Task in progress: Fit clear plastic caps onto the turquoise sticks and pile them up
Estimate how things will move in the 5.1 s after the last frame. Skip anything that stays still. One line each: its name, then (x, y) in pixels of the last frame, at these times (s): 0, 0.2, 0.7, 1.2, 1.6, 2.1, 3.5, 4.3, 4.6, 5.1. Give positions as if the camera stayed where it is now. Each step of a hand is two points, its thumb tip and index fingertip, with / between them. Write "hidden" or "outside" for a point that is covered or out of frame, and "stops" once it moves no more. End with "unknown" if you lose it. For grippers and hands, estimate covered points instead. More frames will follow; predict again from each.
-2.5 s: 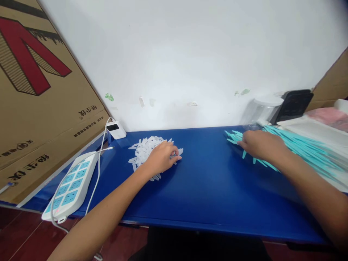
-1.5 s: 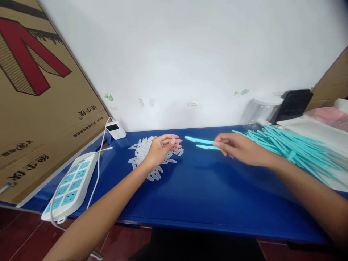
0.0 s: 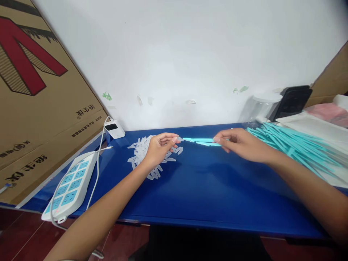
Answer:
turquoise plastic stick: (200, 140) (201, 139) (197, 146) (201, 134) (199, 138) (202, 143) (188, 149) (201, 144) (203, 147) (203, 147)
turquoise plastic stick: (209, 144) (210, 144) (206, 151) (210, 140) (206, 142) (197, 143) (198, 152) stops
clear plastic cap: (179, 139) (180, 139) (182, 146) (188, 131) (185, 136) hidden hidden hidden hidden hidden
left hand: (179, 139)/(179, 138) (179, 140)/(179, 138) (184, 145)/(185, 144) (184, 154)/(183, 148) (181, 151)/(181, 152) (183, 147)/(185, 149) (189, 152)/(189, 150) (183, 142)/(185, 147) (187, 146)/(189, 153) (188, 148)/(190, 148)
right hand: (213, 142)/(222, 150) (214, 141)/(220, 149) (208, 147)/(215, 156) (213, 136)/(218, 144) (211, 140)/(211, 146) (208, 142)/(206, 144) (202, 149)/(198, 151) (204, 148)/(201, 140) (203, 150)/(202, 149) (204, 148)/(205, 155)

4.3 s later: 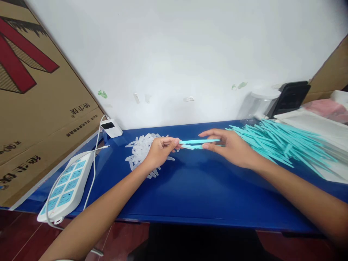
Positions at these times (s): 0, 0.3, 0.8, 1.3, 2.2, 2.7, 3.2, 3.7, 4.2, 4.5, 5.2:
turquoise plastic stick: (199, 141) (201, 145) (201, 145) (199, 145) (201, 168) (200, 171) (197, 171) stops
turquoise plastic stick: (196, 147) (196, 148) (196, 148) (196, 148) (209, 171) (207, 171) (201, 171) stops
turquoise plastic stick: hidden hidden hidden hidden hidden hidden hidden hidden hidden (208, 134) (198, 143)
turquoise plastic stick: hidden hidden hidden hidden hidden hidden hidden hidden hidden (217, 129) (206, 138)
left hand: (181, 140)/(184, 144) (185, 144)/(187, 151) (186, 145)/(188, 145) (184, 145)/(184, 148) (186, 149)/(185, 146) (196, 165)/(198, 158) (183, 150)/(184, 142) (183, 151)/(186, 146) (177, 149)/(181, 142) (176, 146)/(180, 148) (176, 136)/(177, 138)
right hand: (202, 145)/(199, 137) (201, 147)/(200, 146) (202, 146)/(204, 153) (203, 146)/(209, 156) (199, 155)/(209, 164) (197, 161)/(214, 166) (222, 142)/(226, 141) unknown

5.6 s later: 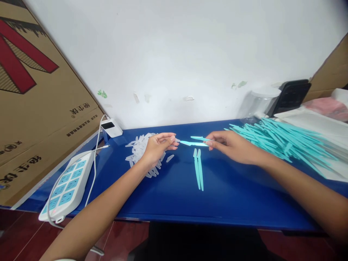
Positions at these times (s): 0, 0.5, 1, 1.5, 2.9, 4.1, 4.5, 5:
turquoise plastic stick: (196, 144) (199, 140) (197, 142) (199, 140) (198, 147) (195, 149) (195, 150) (195, 154)
turquoise plastic stick: (204, 139) (206, 135) (206, 136) (207, 135) (204, 141) (204, 144) (203, 144) (200, 148)
clear plastic cap: (177, 140) (178, 138) (177, 139) (179, 140) (184, 147) (183, 149) (182, 150) (184, 155)
clear plastic cap: hidden hidden hidden hidden (178, 144) (183, 140) (186, 141) (191, 147)
left hand: (178, 137)/(175, 135) (176, 137)/(176, 136) (175, 135)/(176, 140) (177, 136)/(178, 142) (178, 141)/(176, 143) (182, 142)/(181, 139) (183, 144)/(184, 141) (189, 150)/(190, 148)
right hand: (206, 143)/(208, 148) (208, 140)/(211, 145) (207, 140)/(209, 145) (209, 139)/(210, 145) (205, 144)/(208, 151) (203, 146)/(203, 152) (203, 147)/(203, 153) (200, 152)/(200, 160)

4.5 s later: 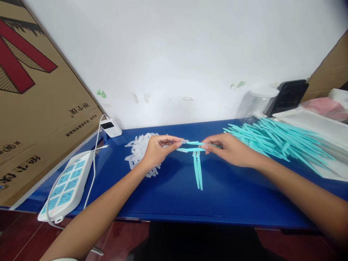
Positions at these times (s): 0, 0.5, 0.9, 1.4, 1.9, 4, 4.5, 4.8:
turquoise plastic stick: (200, 170) (200, 170) (200, 170) (200, 169) (198, 164) (200, 166) stops
turquoise plastic stick: (194, 150) (193, 153) (209, 143) (211, 163) (203, 167) stops
turquoise plastic stick: (202, 144) (199, 148) (213, 137) (210, 158) (214, 153) (206, 166) stops
clear plastic cap: (182, 150) (183, 154) (198, 141) (199, 145) (199, 150) stops
clear plastic cap: (185, 141) (190, 147) (204, 134) (204, 141) (205, 148) stops
left hand: (183, 144)/(183, 141) (188, 150)/(189, 148) (185, 150)/(186, 148) (202, 185)/(206, 172) (199, 177)/(203, 166) (174, 149)/(173, 149) stops
right hand: (202, 147)/(202, 153) (199, 152)/(200, 159) (214, 141)/(215, 145) (209, 161)/(215, 167) (208, 152)/(222, 160) (248, 123)/(252, 124) (240, 131)/(247, 132) (235, 127)/(243, 129)

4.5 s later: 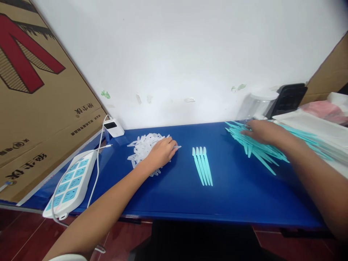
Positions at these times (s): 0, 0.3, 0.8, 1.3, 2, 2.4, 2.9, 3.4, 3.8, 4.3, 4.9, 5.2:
turquoise plastic stick: hidden hidden (211, 133) (203, 141) (202, 138) (202, 139) (200, 141) (200, 141) (200, 142) (200, 143) stops
bunch of turquoise sticks: hidden (235, 124) (220, 128) (213, 131) (213, 129) (212, 130) (210, 131) (210, 131) (210, 132) (209, 133) stops
clear plastic cap: hidden hidden hidden (179, 146) (175, 140) (173, 144) (174, 144) (174, 143) (175, 142) (174, 141) (173, 140) (179, 144)
left hand: (177, 148)/(176, 148) (176, 148)/(177, 148) (177, 150)/(179, 148) (179, 146)/(177, 149) (174, 140)/(164, 145) (174, 140)/(162, 146) (179, 146)/(167, 148) (180, 147)/(167, 148) (179, 147)/(169, 145) (177, 138)/(178, 143) (180, 139)/(178, 142) (182, 139)/(179, 141)
right hand: (241, 132)/(247, 134) (236, 129)/(243, 131) (218, 132)/(228, 138) (211, 136)/(216, 143) (211, 134)/(219, 142) (210, 134)/(218, 142) (209, 137)/(217, 144) (209, 136)/(216, 144) (209, 137)/(214, 145) (208, 138)/(215, 145) (207, 140)/(215, 146) (205, 141)/(214, 148)

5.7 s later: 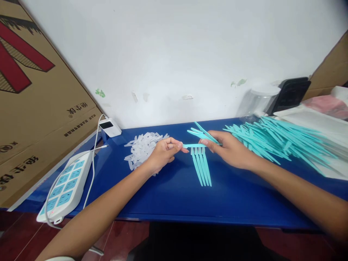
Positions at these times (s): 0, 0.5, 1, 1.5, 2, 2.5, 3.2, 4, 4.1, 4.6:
turquoise plastic stick: (195, 146) (207, 147) (214, 159) stops
bunch of turquoise sticks: (204, 135) (206, 139) (209, 139) (204, 138) (202, 138) (205, 137) (203, 142) (201, 141) (201, 139) (199, 145)
clear plastic cap: (182, 146) (190, 136) (198, 145) hidden hidden hidden hidden hidden hidden hidden
left hand: (184, 143)/(179, 147) (177, 134)/(177, 147) (176, 147)/(178, 144) (183, 142)/(184, 146) (176, 142)/(184, 145) (187, 147)/(183, 153) (184, 141)/(180, 151) (180, 138)/(183, 148) (175, 140)/(184, 141) (181, 141)/(180, 133)
right hand: (201, 140)/(211, 148) (203, 147)/(211, 151) (207, 143)/(215, 150) (202, 144)/(209, 149) (202, 142)/(209, 149) (203, 142)/(207, 147) (203, 148)/(207, 149) (200, 146)/(204, 150) (201, 143)/(209, 150) (200, 146)/(203, 154)

